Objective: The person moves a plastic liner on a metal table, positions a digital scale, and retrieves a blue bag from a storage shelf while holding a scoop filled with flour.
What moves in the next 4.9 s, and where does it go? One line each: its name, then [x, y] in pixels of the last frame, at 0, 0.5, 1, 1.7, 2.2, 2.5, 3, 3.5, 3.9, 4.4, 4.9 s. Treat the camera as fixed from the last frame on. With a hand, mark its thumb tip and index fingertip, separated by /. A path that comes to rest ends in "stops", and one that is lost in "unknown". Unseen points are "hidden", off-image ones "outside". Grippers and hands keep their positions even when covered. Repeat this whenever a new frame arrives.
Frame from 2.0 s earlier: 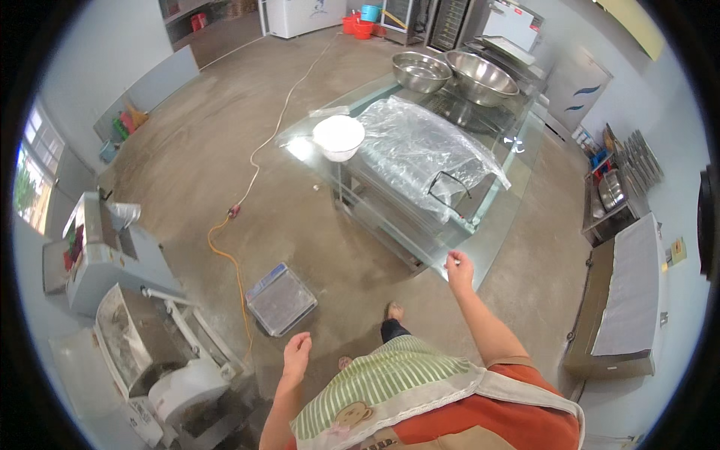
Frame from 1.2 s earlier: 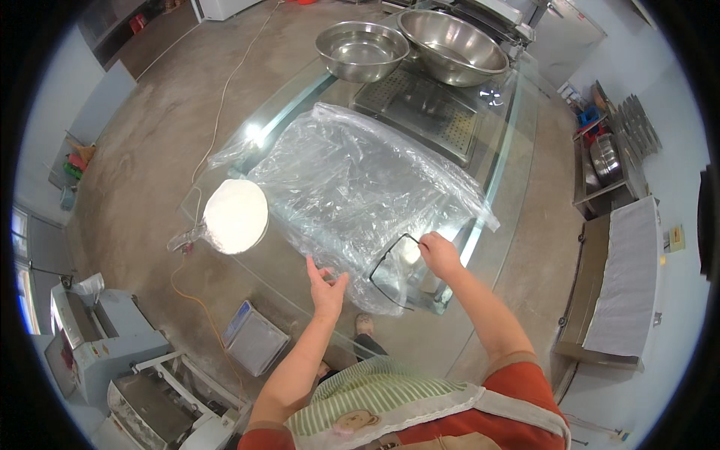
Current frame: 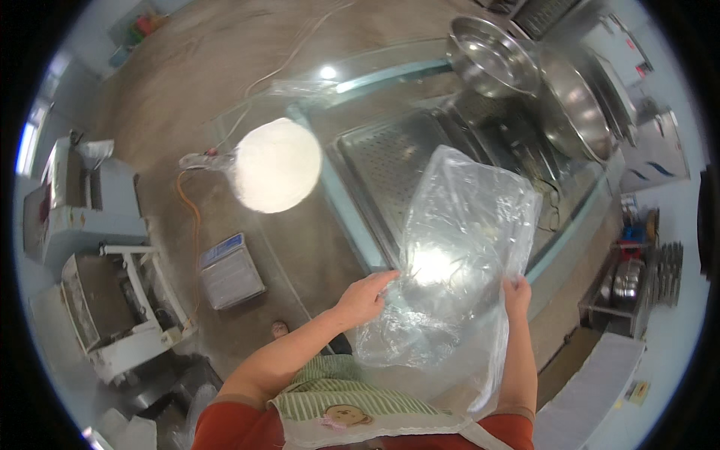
clear plastic liner: [459, 264] [501, 224] [526, 218] stops
digital scale with steel tray: [231, 272] [231, 272] [231, 272] [231, 272] [231, 281] [198, 300] [128, 295] [215, 210] [435, 335] [379, 352] [407, 286]
left hand: [382, 297]/[398, 271] [286, 303]/[275, 279] [203, 311]/[204, 309] [207, 288]/[215, 293] [202, 299]/[214, 302] [173, 332]/[185, 331] [95, 324]/[103, 317] [92, 193]/[119, 178] [368, 267]/[375, 285] [326, 294]/[326, 303] [337, 289]/[342, 286]
right hand: [505, 281]/[512, 278] [524, 246]/[540, 231] [255, 309]/[264, 313] [260, 256]/[268, 265] [267, 264]/[271, 273] [234, 280]/[244, 286] [152, 284]/[162, 292] [517, 272]/[462, 235] [522, 411]/[501, 389] [445, 432]/[425, 410] [513, 301]/[497, 305]

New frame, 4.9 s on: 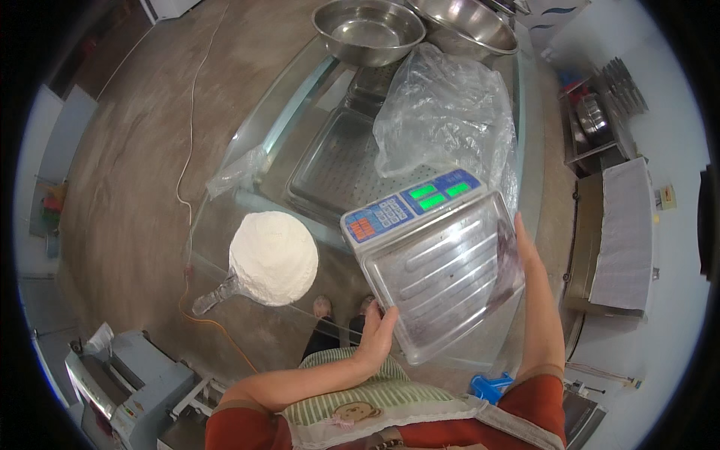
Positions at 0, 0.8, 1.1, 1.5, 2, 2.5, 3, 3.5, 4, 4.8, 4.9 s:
digital scale with steel tray: [436, 264] [443, 254] [444, 254] [448, 244] [439, 224] [383, 177] [390, 171] stops
metal scoop filled with flour: [272, 259] [272, 259] [272, 259] [282, 252] [309, 279] [331, 284] [339, 284] [379, 296] [374, 290] [426, 321] [426, 321]
left hand: [392, 308]/[390, 301] [383, 337]/[387, 322] [255, 316]/[230, 285] [230, 304]/[219, 285] [259, 332]/[253, 318] [286, 329]/[282, 318] [291, 325]/[290, 313] [329, 328]/[332, 312] [332, 335]/[336, 311] [522, 343]/[530, 335] [536, 343]/[543, 337]
right hand: [519, 213]/[507, 222] [486, 325]/[469, 316] [492, 312]/[472, 297] [503, 289]/[482, 279] [497, 251]/[482, 243] [446, 197]/[438, 189] [463, 263]/[457, 256] [468, 340]/[463, 331] [483, 372]/[471, 361] [520, 355]/[513, 350] [527, 352]/[519, 349]

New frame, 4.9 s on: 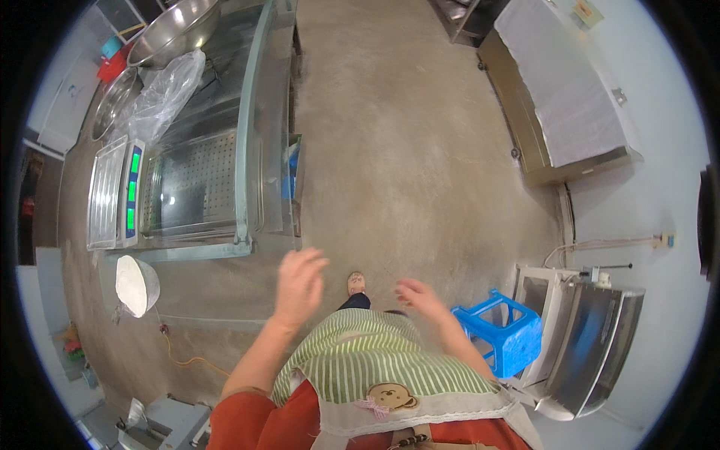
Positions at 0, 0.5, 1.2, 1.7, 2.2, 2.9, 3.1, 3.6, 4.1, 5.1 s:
blue bag with white logo: hidden hidden hidden hidden [274, 157] [334, 146] [363, 146] [366, 153] [366, 167] [360, 168]
left hand: [316, 277]/[323, 264] [390, 217]/[389, 209] [336, 207]/[325, 208] [377, 142]/[371, 147] [395, 148]/[390, 154] [358, 174]/[363, 170] [358, 166]/[360, 160] [363, 179]/[359, 177] [369, 190]/[364, 188] [364, 193]/[358, 192]
right hand: [400, 286]/[398, 283] [457, 204]/[453, 207] [348, 152]/[353, 154] [305, 133]/[299, 132] [276, 149]/[269, 142] [323, 118]/[317, 133] [345, 124]/[344, 139] [315, 132]/[316, 133] [276, 149]/[278, 146] [273, 143]/[271, 141]

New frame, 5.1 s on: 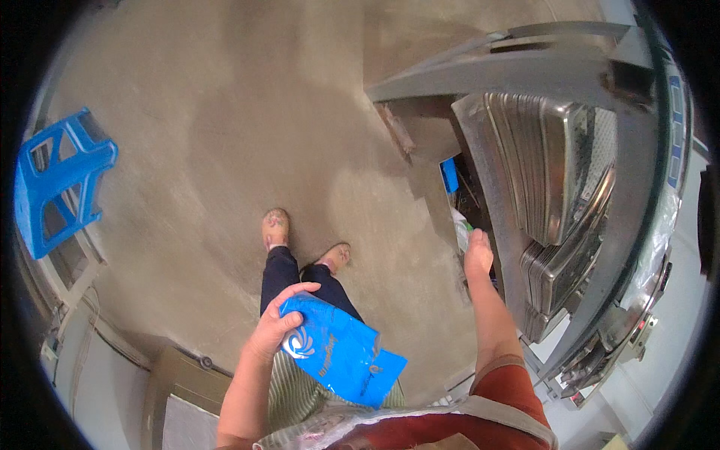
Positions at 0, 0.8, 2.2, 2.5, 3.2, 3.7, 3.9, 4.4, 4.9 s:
blue bag with white logo: [340, 350] [126, 433] hidden hidden hidden hidden hidden hidden hidden
white and green packet: [461, 229] [324, 392] hidden hidden [650, 157] hidden hidden hidden hidden
right hand: [471, 237]/[475, 238] [368, 409]/[372, 388] unknown

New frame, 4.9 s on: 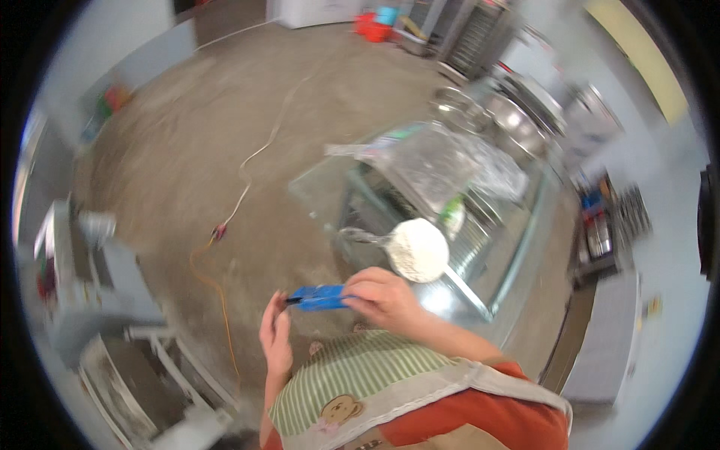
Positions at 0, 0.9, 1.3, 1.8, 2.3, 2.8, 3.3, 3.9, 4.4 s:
blue bag with white logo: [318, 298] [337, 304] [336, 307] [311, 328] [278, 304] [314, 299] [307, 300] [307, 304] [249, 340]
left hand: [286, 313]/[282, 294] [312, 317]/[298, 297] [311, 326]/[307, 311] [299, 347]/[293, 343] [273, 336]/[269, 349] [312, 330]/[306, 346] [324, 348]/[300, 346] [317, 343]/[300, 350] [260, 375]/[253, 371]
right hand: [352, 305]/[350, 296] [362, 298]/[362, 294] [353, 302]/[352, 298] [324, 317]/[325, 313] [331, 290]/[327, 269] [357, 280]/[315, 288] [350, 276]/[323, 291] [348, 278]/[323, 293] [286, 301]/[264, 316]

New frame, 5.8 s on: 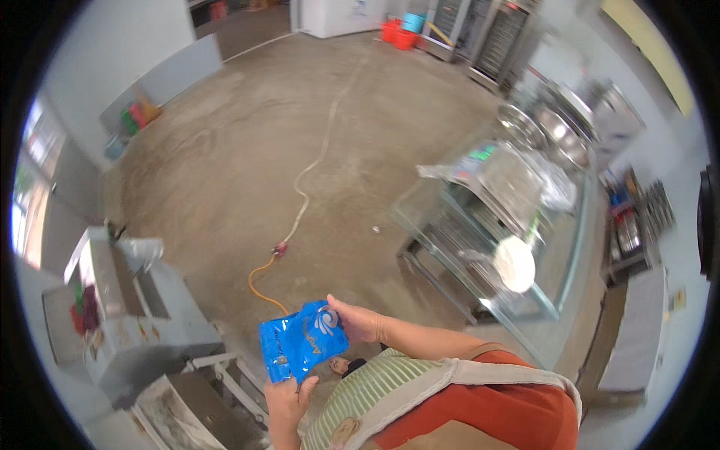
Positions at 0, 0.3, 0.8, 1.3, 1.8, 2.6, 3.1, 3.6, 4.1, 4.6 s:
blue bag with white logo: [303, 341] [384, 330] [467, 361] [526, 389] [591, 371] [611, 306] [598, 313] [576, 335] [572, 328] [571, 329]
left hand: [314, 378]/[301, 380] [387, 370]/[373, 368] [477, 392]/[468, 387] [529, 412]/[525, 408] [588, 384]/[584, 382] [611, 321]/[606, 321] [605, 321]/[603, 324] [587, 336]/[587, 339] [584, 328]/[584, 332] [582, 329]/[581, 332]
right hand: [327, 298]/[311, 316] [413, 297]/[391, 306] [486, 337]/[466, 341] [538, 376]/[525, 376] [586, 377]/[580, 376] [587, 322]/[583, 323] [574, 303]/[572, 303] [547, 292]/[542, 286] [520, 281]/[519, 278] [527, 289]/[528, 286]

